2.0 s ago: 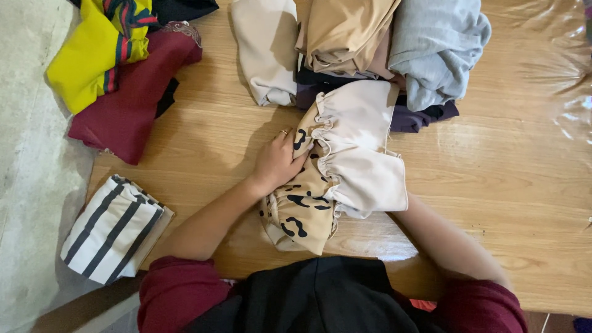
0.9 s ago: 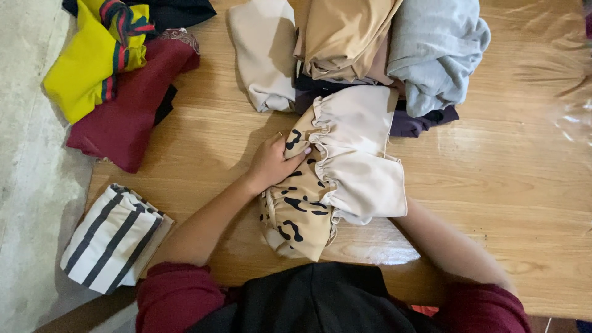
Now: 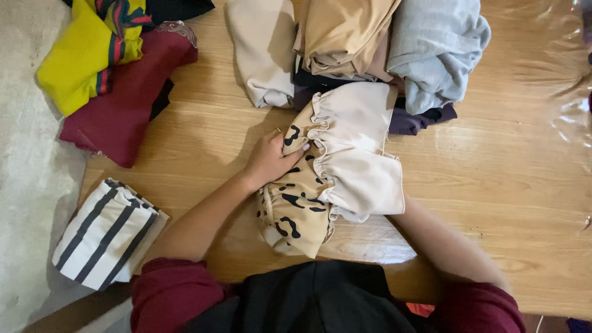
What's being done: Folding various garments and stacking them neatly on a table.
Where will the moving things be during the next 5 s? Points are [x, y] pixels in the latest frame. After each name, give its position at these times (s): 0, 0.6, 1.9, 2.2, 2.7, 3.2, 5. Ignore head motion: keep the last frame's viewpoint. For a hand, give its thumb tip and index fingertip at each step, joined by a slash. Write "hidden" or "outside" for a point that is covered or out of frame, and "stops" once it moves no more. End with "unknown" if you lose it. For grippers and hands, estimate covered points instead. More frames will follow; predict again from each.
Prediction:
leopard-print garment with cream ruffles: [330, 168] [331, 168] [332, 168] [325, 164] [335, 183] [388, 142] [289, 158]
left hand: [305, 149]/[294, 145] [306, 149]/[294, 146] [304, 149]/[293, 147] [288, 148]/[283, 145] [325, 192]/[330, 149] [275, 122]/[273, 86] [244, 107]/[228, 107]
right hand: [333, 200]/[336, 166] [333, 202]/[335, 166] [333, 205]/[336, 167] [359, 195]/[359, 157] [355, 188]/[357, 152] [419, 167]/[421, 142] [394, 141]/[396, 122]

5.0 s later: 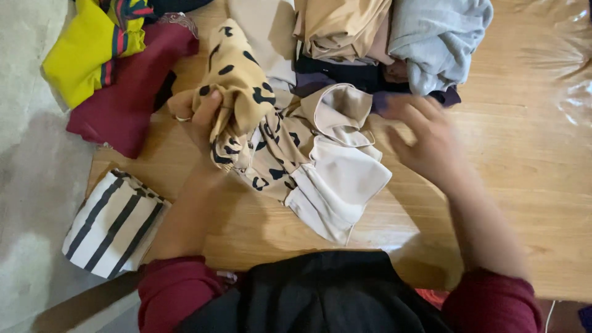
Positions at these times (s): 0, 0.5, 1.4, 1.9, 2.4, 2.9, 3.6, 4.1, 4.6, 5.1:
leopard-print garment with cream ruffles: [282, 148] [321, 157] [347, 173] [348, 177] [339, 176] [307, 147] [318, 154] [318, 160] [330, 160] [332, 172]
left hand: [237, 98]/[219, 97] [290, 130]/[289, 127] [324, 170]/[321, 167] [302, 144]/[285, 113] [299, 159]/[295, 112] [308, 151]/[314, 126] [335, 199]/[339, 183] [326, 194]/[322, 135] [320, 213]/[343, 155] [323, 207]/[345, 153]
right hand: [387, 129]/[388, 109] [421, 153]/[409, 143] [332, 176]/[319, 121] [327, 187]/[322, 154] [304, 198]/[306, 159] [361, 127]/[357, 119] [321, 154]/[318, 123] [319, 160]/[321, 126] [351, 155]/[367, 96] [346, 166]/[357, 138]

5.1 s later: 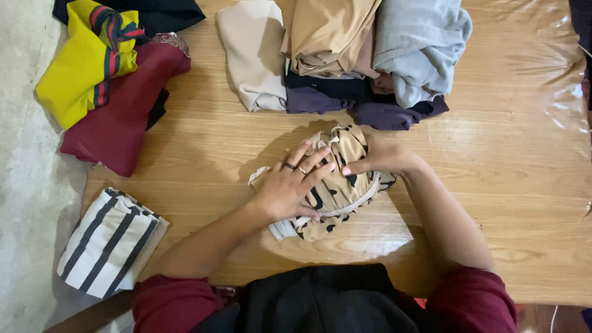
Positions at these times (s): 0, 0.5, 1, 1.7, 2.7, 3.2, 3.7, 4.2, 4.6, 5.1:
leopard-print garment with cream ruffles: [326, 181] [343, 136] [307, 167] [322, 174] [307, 160] [241, 112] [174, 22] [226, 33] [222, 48] [232, 50]
left hand: [318, 217]/[336, 162] [293, 175]/[285, 131] [294, 155]/[292, 150] [314, 180]/[305, 146] [246, 126]/[300, 132] [247, 118]/[252, 123] [175, 11]/[174, 5] [202, 33]/[222, 25] [208, 56]/[195, 63] [212, 60]/[209, 61]
right hand: [339, 175]/[349, 146] [365, 173]/[373, 170] [356, 215]/[360, 182] [331, 182]/[323, 144] [333, 169]/[331, 151] [332, 152]/[334, 119] [330, 145]/[328, 131] [330, 148]/[326, 138] [327, 148]/[324, 139] [326, 146]/[324, 137]

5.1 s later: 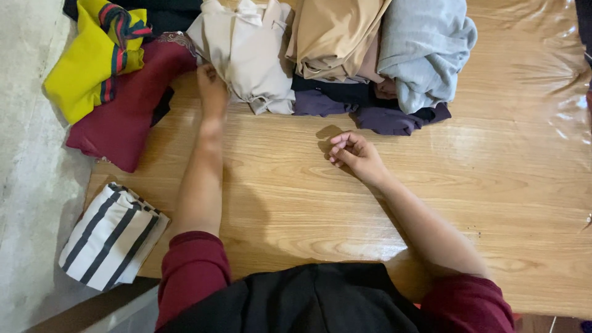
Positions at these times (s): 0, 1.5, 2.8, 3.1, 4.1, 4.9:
white garment with dark stripes: [112, 237] [112, 237] [112, 237] [112, 237] [112, 237] [259, 196]
left hand: [222, 60]/[220, 62] [310, 207]/[310, 174] [312, 198]/[309, 181] [312, 198]/[310, 179] [292, 193]/[294, 177] [284, 209]/[264, 171]
right hand: [334, 150]/[333, 141] [325, 171]/[325, 167] [324, 199]/[321, 168] [324, 199]/[321, 173] [323, 197]/[320, 172] [325, 189]/[320, 167]

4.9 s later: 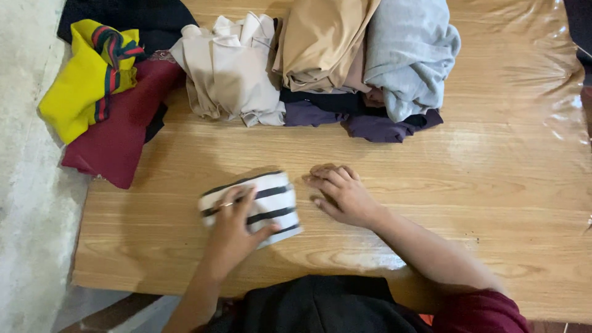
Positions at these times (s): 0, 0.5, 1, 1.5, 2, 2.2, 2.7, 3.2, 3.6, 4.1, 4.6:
white garment with dark stripes: [252, 210] [306, 184] [307, 190] [312, 180] [313, 181] [314, 178] [321, 186] [319, 187] [320, 184] [311, 191] [308, 193]
left hand: [274, 223]/[254, 186] [307, 188]/[282, 150] [313, 187]/[301, 167] [294, 168]/[303, 171] [297, 170]/[305, 170] [299, 174]/[303, 171] [314, 188]/[314, 166] [316, 186]/[317, 166] [313, 187]/[311, 161] [307, 166]/[295, 156] [284, 150]/[298, 156]
right hand: [315, 201]/[309, 179] [342, 171]/[342, 148] [331, 183]/[341, 153] [357, 175]/[328, 162] [360, 172]/[324, 167] [349, 179]/[332, 161] [334, 186]/[342, 148] [334, 185]/[342, 147] [337, 178]/[344, 144] [328, 192]/[341, 147] [323, 204]/[322, 162]

